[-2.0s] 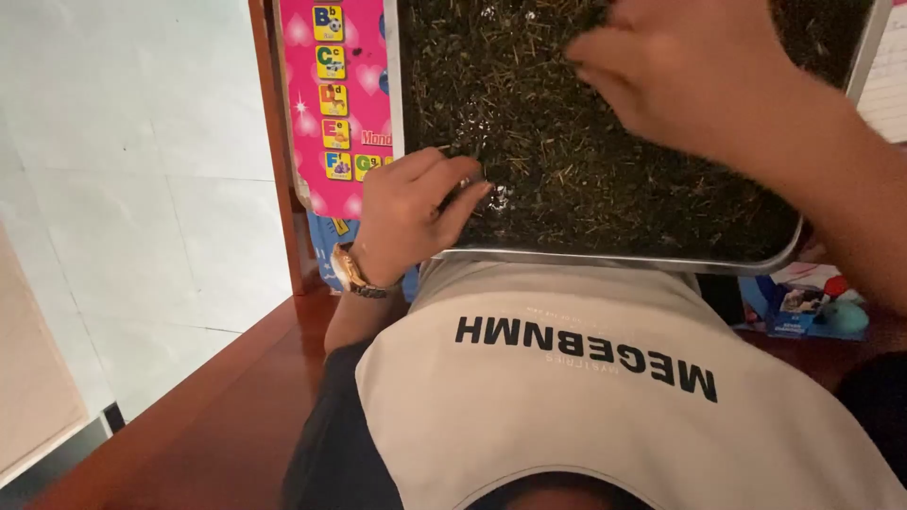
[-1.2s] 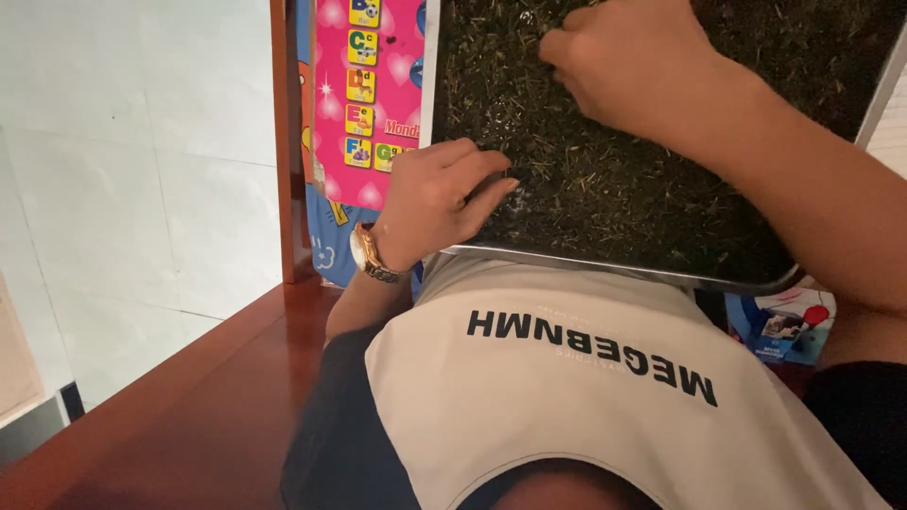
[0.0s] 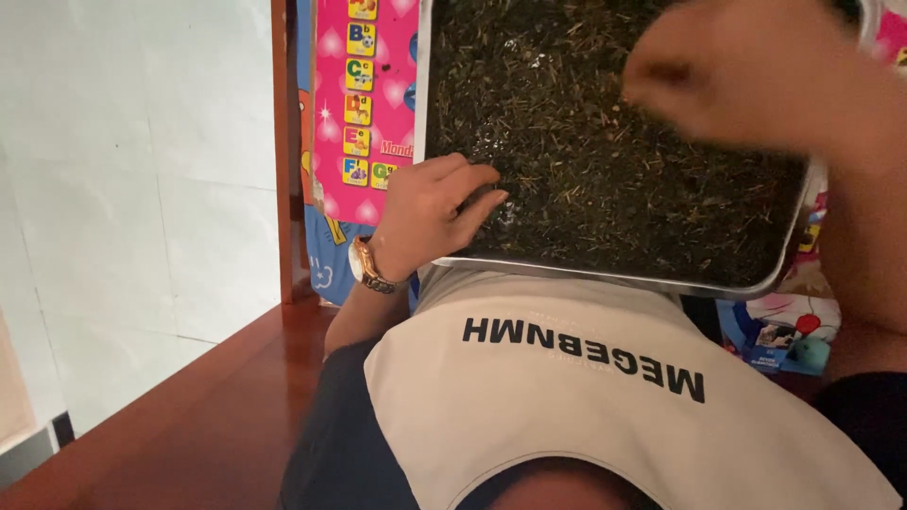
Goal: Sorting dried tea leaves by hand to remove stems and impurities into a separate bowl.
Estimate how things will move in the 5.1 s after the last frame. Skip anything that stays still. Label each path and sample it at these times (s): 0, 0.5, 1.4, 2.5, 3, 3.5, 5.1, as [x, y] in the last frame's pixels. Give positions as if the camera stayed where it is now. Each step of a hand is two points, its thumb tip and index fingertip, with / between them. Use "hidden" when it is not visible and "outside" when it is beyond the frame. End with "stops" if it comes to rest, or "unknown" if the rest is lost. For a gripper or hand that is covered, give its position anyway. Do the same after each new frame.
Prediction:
left hand: [502, 190]/[493, 180] [505, 190]/[494, 179] [428, 114]/[428, 110] [504, 112]/[482, 108] unknown
right hand: [643, 81]/[647, 85] [641, 73]/[625, 51] [606, 129]/[636, 128] [589, 148]/[590, 131] stops

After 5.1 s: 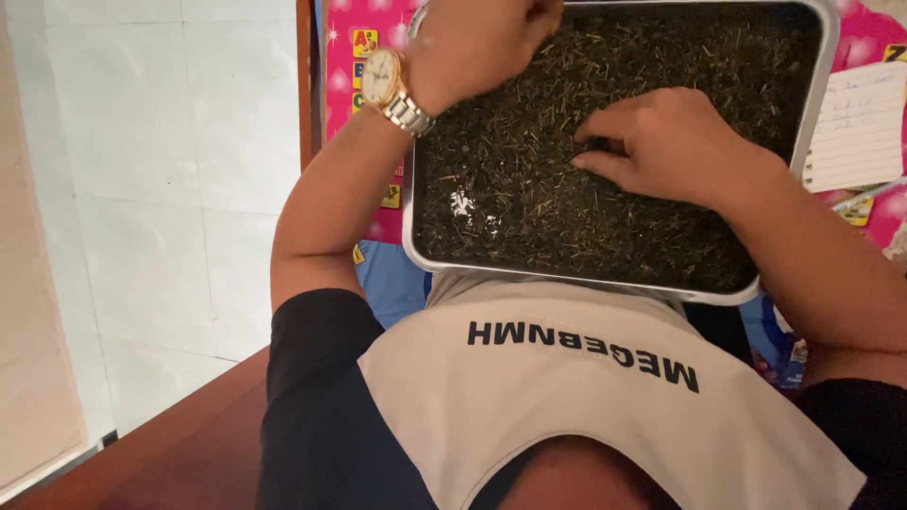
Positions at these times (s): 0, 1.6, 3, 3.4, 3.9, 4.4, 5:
left hand: [549, 14]/[534, 19] [554, 37]/[565, 41] unknown
right hand: [579, 162]/[582, 142] [581, 163]/[580, 139] [581, 162]/[583, 140] [581, 162]/[590, 140] [586, 153]/[572, 126] [586, 153]/[575, 131] [585, 134]/[586, 116]

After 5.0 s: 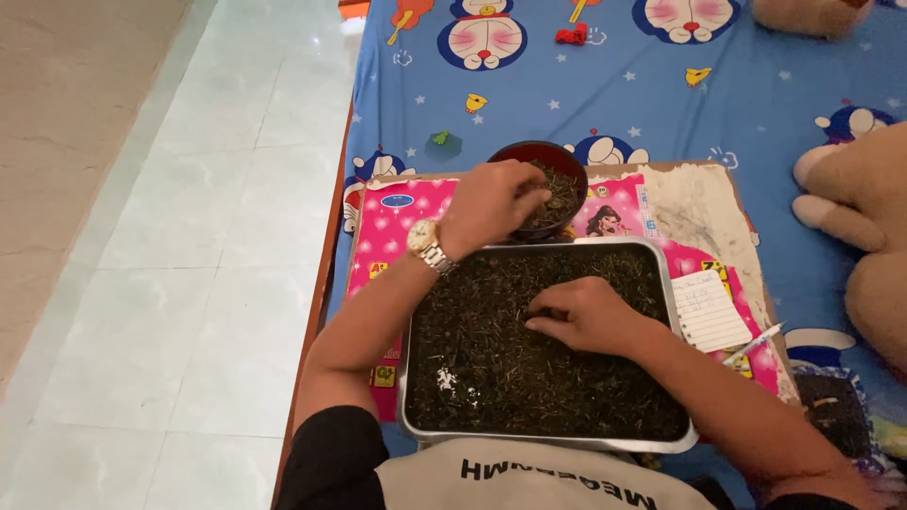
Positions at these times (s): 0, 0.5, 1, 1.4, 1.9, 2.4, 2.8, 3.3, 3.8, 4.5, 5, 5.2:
dried tea stem: hidden hidden hidden hidden hidden hidden hidden [529, 291] [530, 294] [536, 291] [528, 201] hidden
left hand: [547, 204]/[545, 196] [508, 298]/[504, 286] [517, 296]/[515, 290] [521, 289]/[518, 287] [538, 194]/[536, 175] [509, 303]/[507, 291] [518, 293]/[519, 286] [527, 304]/[522, 290] [532, 317]/[527, 301] [533, 297]/[530, 292] [527, 210]/[527, 203] [527, 231]/[524, 222]
right hand: [529, 324]/[528, 313] [535, 311]/[535, 296] [530, 306]/[534, 309] [531, 310]/[535, 309] [533, 303]/[536, 303] [538, 306]/[542, 295] [537, 298]/[540, 297] [541, 288]/[542, 290] [539, 290]/[535, 288] [542, 288]/[525, 269] [533, 301]/[533, 292] [534, 309]/[537, 298]

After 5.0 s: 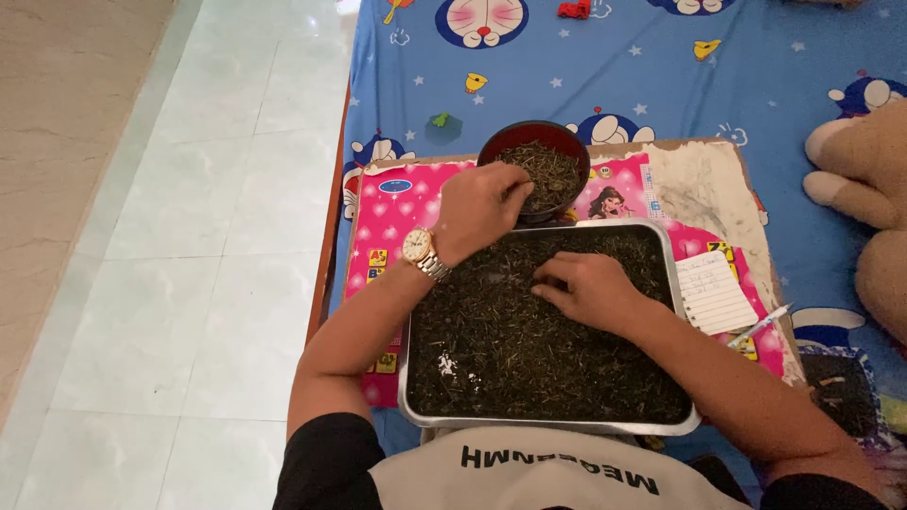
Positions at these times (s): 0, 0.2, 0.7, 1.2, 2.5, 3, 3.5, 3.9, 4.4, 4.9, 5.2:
left hand: [530, 191]/[529, 184] [530, 213]/[526, 205] [496, 288]/[497, 285] [496, 285]/[504, 276] [491, 190]/[501, 197] [487, 268]/[493, 272] [517, 283]/[518, 284] [514, 278]/[510, 279] [524, 268]/[517, 265] [532, 198]/[532, 182] [515, 260]/[513, 246]
right hand: [537, 285]/[537, 276] [538, 293]/[541, 281] [543, 289]/[546, 286] [543, 291]/[546, 288] [571, 170]/[568, 166] [562, 272]/[556, 264] [570, 282]/[573, 274] [563, 270]/[563, 273] [555, 280]/[553, 277] [556, 258]/[560, 255] [547, 211]/[549, 204]

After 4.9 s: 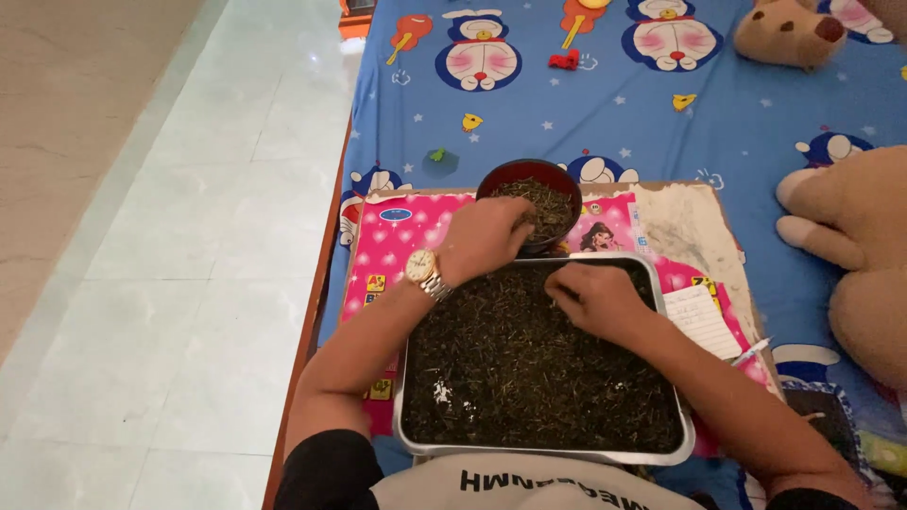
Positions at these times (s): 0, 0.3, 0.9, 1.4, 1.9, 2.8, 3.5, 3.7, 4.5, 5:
left hand: [529, 233]/[528, 218] [511, 292]/[508, 278] [513, 318]/[509, 308] [492, 303]/[493, 305] [526, 213]/[529, 209] [515, 319]/[514, 314] [520, 302]/[516, 302] [527, 272]/[517, 271] [541, 297]/[537, 296] [546, 304]/[545, 312]
right hand: [550, 291]/[554, 288] [542, 245]/[544, 239] [549, 320]/[544, 309] [532, 325]/[539, 307] [534, 328]/[540, 316] [535, 328]/[538, 321] [534, 329]/[538, 324] [536, 320]/[537, 317] [544, 301]/[551, 305] [540, 306]/[553, 307]

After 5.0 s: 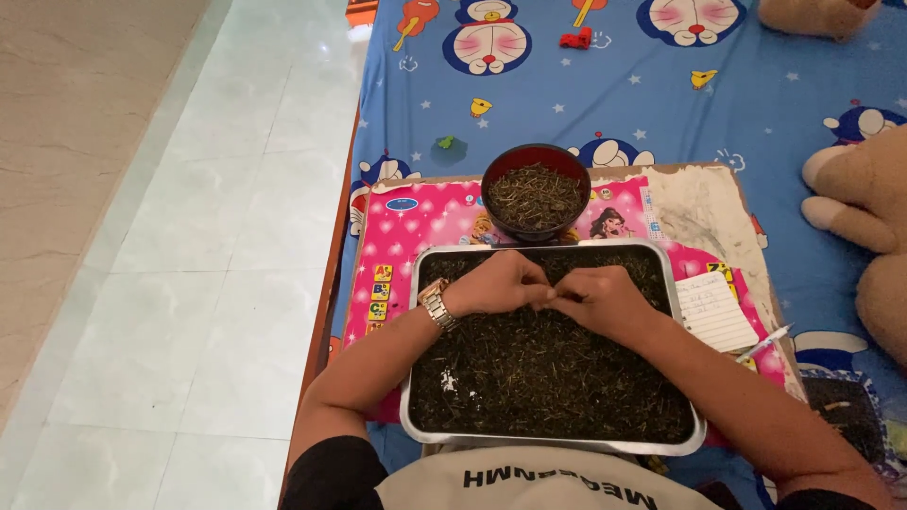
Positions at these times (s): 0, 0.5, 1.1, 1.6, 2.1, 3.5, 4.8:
dried tea stem: [550, 296] [540, 232] hidden hidden hidden hidden hidden
left hand: [552, 294]/[551, 302] [538, 239]/[542, 235] [523, 300]/[520, 292] [539, 310]/[538, 298] [546, 308]/[552, 310] [507, 314]/[505, 305] [519, 324]/[520, 318]
right hand: [546, 296]/[560, 297] [550, 291]/[559, 277] [553, 302]/[551, 298] [552, 284]/[546, 282] [547, 298]/[538, 291] [543, 315]/[550, 312] [543, 306]/[548, 309]

